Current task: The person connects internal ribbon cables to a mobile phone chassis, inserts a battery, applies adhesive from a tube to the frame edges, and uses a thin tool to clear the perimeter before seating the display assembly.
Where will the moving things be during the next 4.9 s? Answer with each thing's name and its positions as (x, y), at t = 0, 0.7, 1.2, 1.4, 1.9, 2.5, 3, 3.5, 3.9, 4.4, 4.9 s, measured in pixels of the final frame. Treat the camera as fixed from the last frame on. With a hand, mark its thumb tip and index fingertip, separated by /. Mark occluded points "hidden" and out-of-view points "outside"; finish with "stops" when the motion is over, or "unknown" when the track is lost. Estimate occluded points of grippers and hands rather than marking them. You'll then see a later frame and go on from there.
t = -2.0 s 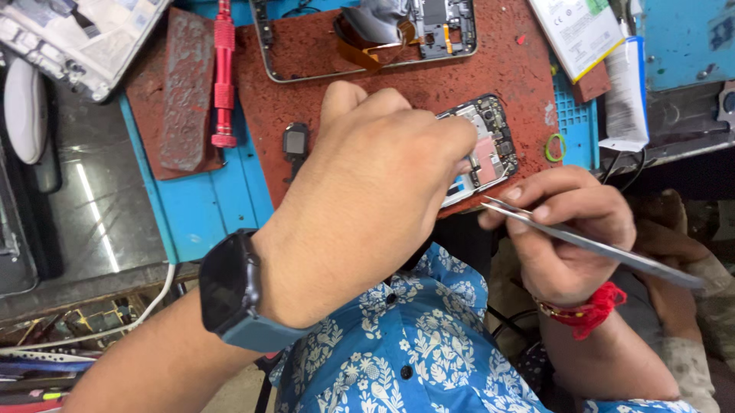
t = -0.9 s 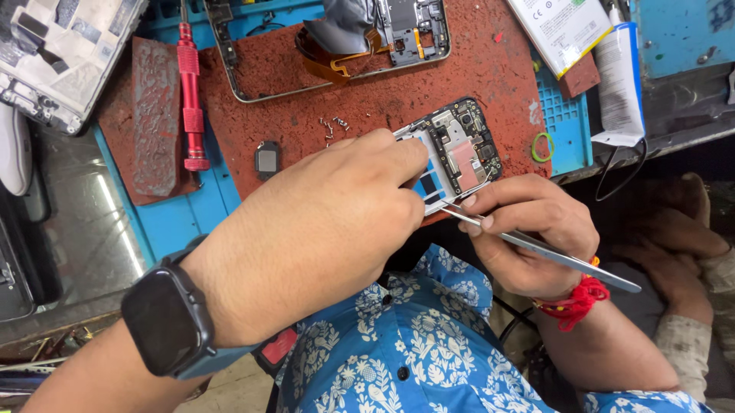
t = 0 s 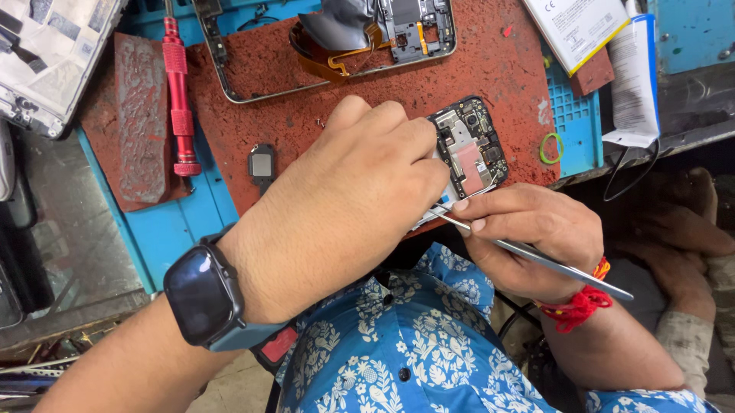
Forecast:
metal tweezers: (533, 256) (535, 252) (539, 252) (543, 251) (670, 278) (665, 78) hidden hidden hidden hidden hidden
wide orange ribbon cable: (319, 69) (319, 69) (319, 69) (319, 69) (319, 69) (319, 69) (319, 69) (312, 74) (350, 280) (427, 239) (441, 261)
small blue film strip: (443, 198) (446, 196) (448, 200) (448, 185) (554, 310) hidden hidden hidden hidden hidden hidden
left hand: (421, 202)/(424, 194) (428, 197)/(423, 189) (440, 196)/(434, 180) (435, 185)/(439, 171) (517, 342)/(546, 327) (361, 371)/(379, 364) (292, 348)/(286, 340) (287, 350)/(277, 343) (369, 333)/(314, 243) (410, 308)/(415, 254) (431, 290)/(449, 242)
right hand: (463, 224)/(481, 225) (461, 221)/(484, 220) (466, 223)/(489, 222) (470, 223)/(491, 224) (618, 274)/(634, 251) (640, 144)/(704, 72) (575, 55)/(590, 17) (349, 109)/(335, 85) (386, 273)/(374, 281) (447, 252)/(463, 239) (454, 275)/(452, 263)

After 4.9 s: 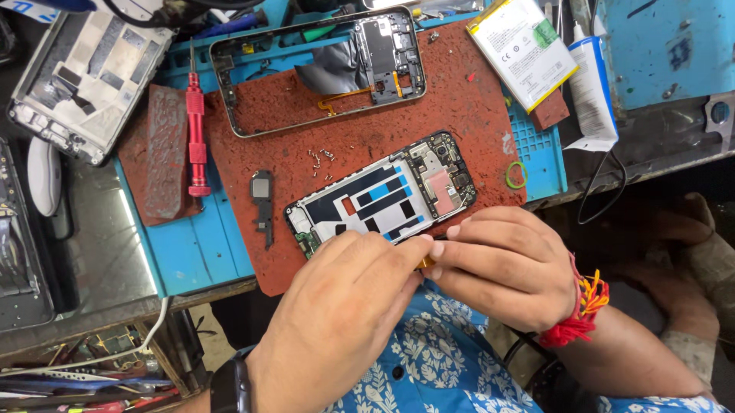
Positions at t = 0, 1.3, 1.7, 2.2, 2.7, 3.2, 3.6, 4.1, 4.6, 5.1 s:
wide orange ribbon cable: (425, 262) (391, 209) (403, 210) (418, 210) hidden hidden hidden hidden hidden hidden
left hand: (414, 285)/(426, 240) (415, 229)/(420, 197) (428, 222)/(430, 192) (418, 212)/(422, 193) (425, 225)/(423, 198) (425, 224)/(425, 198) (428, 227)/(428, 197) (428, 227)/(431, 197) (431, 230)/(432, 200) (426, 260)/(441, 211)
right hand: (438, 275)/(433, 262) (450, 223)/(446, 201) (449, 224)/(447, 200) (446, 223)/(447, 198) (447, 223)/(446, 198) (446, 221)/(446, 200) (447, 221)/(446, 201) (448, 218)/(447, 198) (442, 215)/(454, 183) (455, 224)/(464, 193)

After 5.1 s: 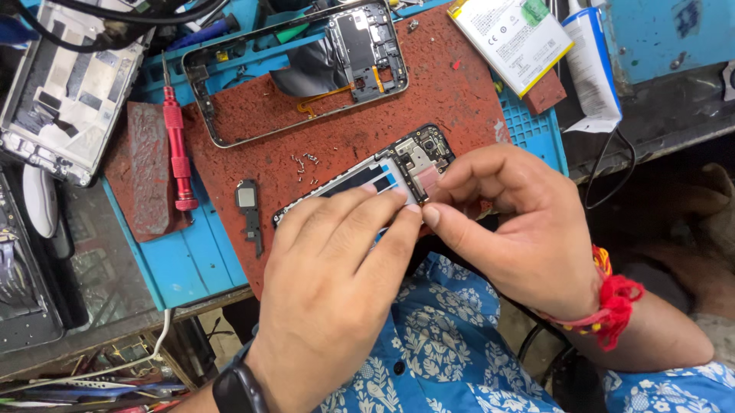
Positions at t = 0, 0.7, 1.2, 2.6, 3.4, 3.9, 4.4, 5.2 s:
wide orange ribbon cable: hidden (380, 199) (391, 195) hidden hidden (387, 198) (399, 211) (381, 230)
left hand: (401, 259)/(412, 208) (406, 217)/(405, 193) (397, 227)/(412, 178) (404, 222)/(413, 173) (405, 221)/(417, 171) (373, 251)/(374, 189) (334, 285)/(302, 234) (372, 270)/(357, 221)
right hand: (436, 217)/(444, 184) (461, 171)/(471, 160) (461, 163)/(464, 153) (456, 162)/(459, 151) (452, 164)/(453, 153) (451, 183)/(439, 176) (391, 238)/(387, 223) (400, 233)/(392, 217)

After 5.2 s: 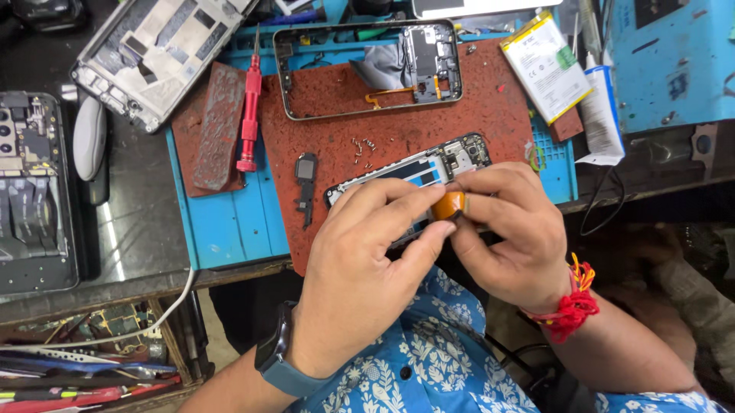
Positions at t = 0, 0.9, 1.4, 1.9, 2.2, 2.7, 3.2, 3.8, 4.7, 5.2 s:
wide orange ribbon cable: (448, 205) (452, 210) (438, 217) (423, 236) (420, 233) (442, 208) (448, 203) (432, 207) (396, 205) (380, 204)
left hand: (444, 235)/(440, 187) (441, 241)/(455, 207) (433, 247)/(440, 212) (424, 253)/(419, 228) (422, 249)/(412, 222) (422, 245)/(412, 216) (418, 249)/(414, 217) (399, 244)/(395, 217) (366, 247)/(363, 216) (351, 265)/(331, 229)
right hand: (452, 218)/(454, 199) (449, 216)/(455, 201) (436, 221)/(441, 206) (429, 229)/(434, 224) (428, 233)/(433, 229) (485, 227)/(493, 220) (642, 148)/(655, 140) (648, 133)/(658, 132) (380, 234)/(369, 215) (383, 225)/(351, 211)

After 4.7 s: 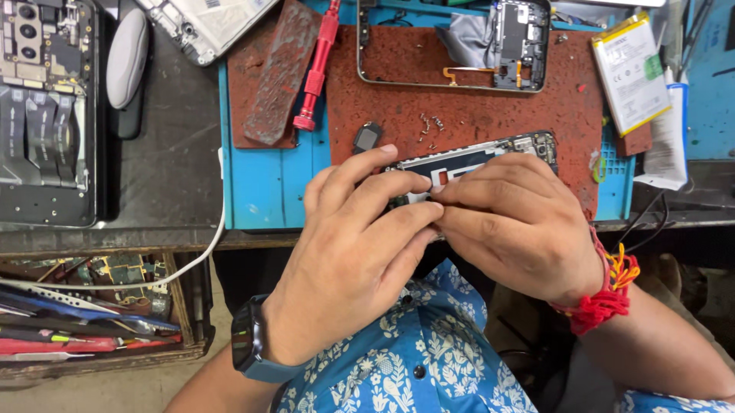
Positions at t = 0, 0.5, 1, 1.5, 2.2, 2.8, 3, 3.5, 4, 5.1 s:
phone chassis with circuit board and blue tape strips: (465, 170) (465, 170) (465, 170) (465, 170) (465, 170) (465, 170) (465, 170) (465, 170) (478, 215) (490, 248)
wide orange ribbon cable: (478, 203) (455, 198) (452, 196) (446, 195) (458, 193) (467, 190) (463, 193) (455, 202) (481, 243) (502, 291)
left hand: (428, 241)/(437, 208) (404, 256)/(393, 214) (400, 253)/(388, 212) (400, 252)/(396, 203) (399, 251)/(388, 210) (398, 247)/(383, 215) (398, 248)/(385, 212) (412, 251)/(411, 181) (443, 296)/(434, 225) (454, 322)/(452, 294)
right hand: (439, 228)/(441, 207) (441, 219)/(416, 198) (443, 216)/(410, 191) (436, 211)/(415, 197) (447, 221)/(412, 197) (447, 231)/(408, 205) (441, 228)/(405, 202) (536, 238)/(530, 222) (482, 253)/(449, 251) (521, 265)/(513, 227)

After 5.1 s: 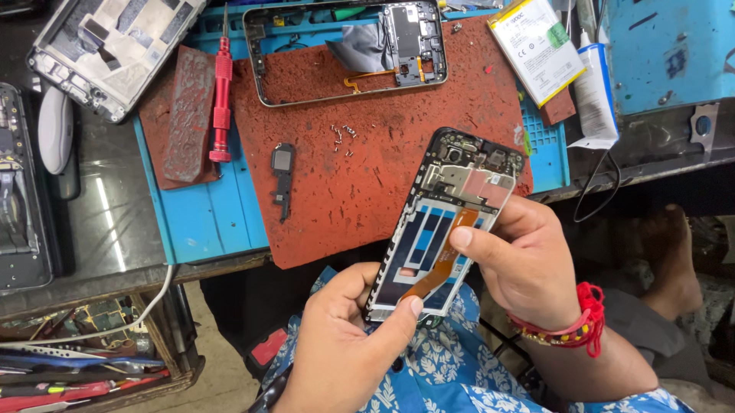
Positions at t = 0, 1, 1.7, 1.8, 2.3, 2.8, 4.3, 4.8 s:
phone chassis with circuit board and blue tape strips: (442, 227) (425, 239) (424, 252) (423, 252) (416, 250) (417, 249) (413, 304) (405, 321)
wide orange ribbon cable: (442, 264) (428, 262) (430, 261) (430, 261) (420, 270) (417, 282) (422, 317) (414, 340)
left hand: (413, 304)/(411, 278) (415, 299)/(415, 293) (424, 297)/(420, 293) (424, 297)/(420, 293) (412, 296)/(413, 291) (404, 314)/(410, 292) (412, 319)/(398, 259) (403, 297)/(399, 275)
right hand: (460, 236)/(447, 203) (436, 265)/(424, 209) (428, 275)/(422, 231) (428, 274)/(420, 231) (420, 269)/(409, 217) (421, 266)/(411, 221) (438, 281)/(424, 265) (434, 294)/(417, 285)

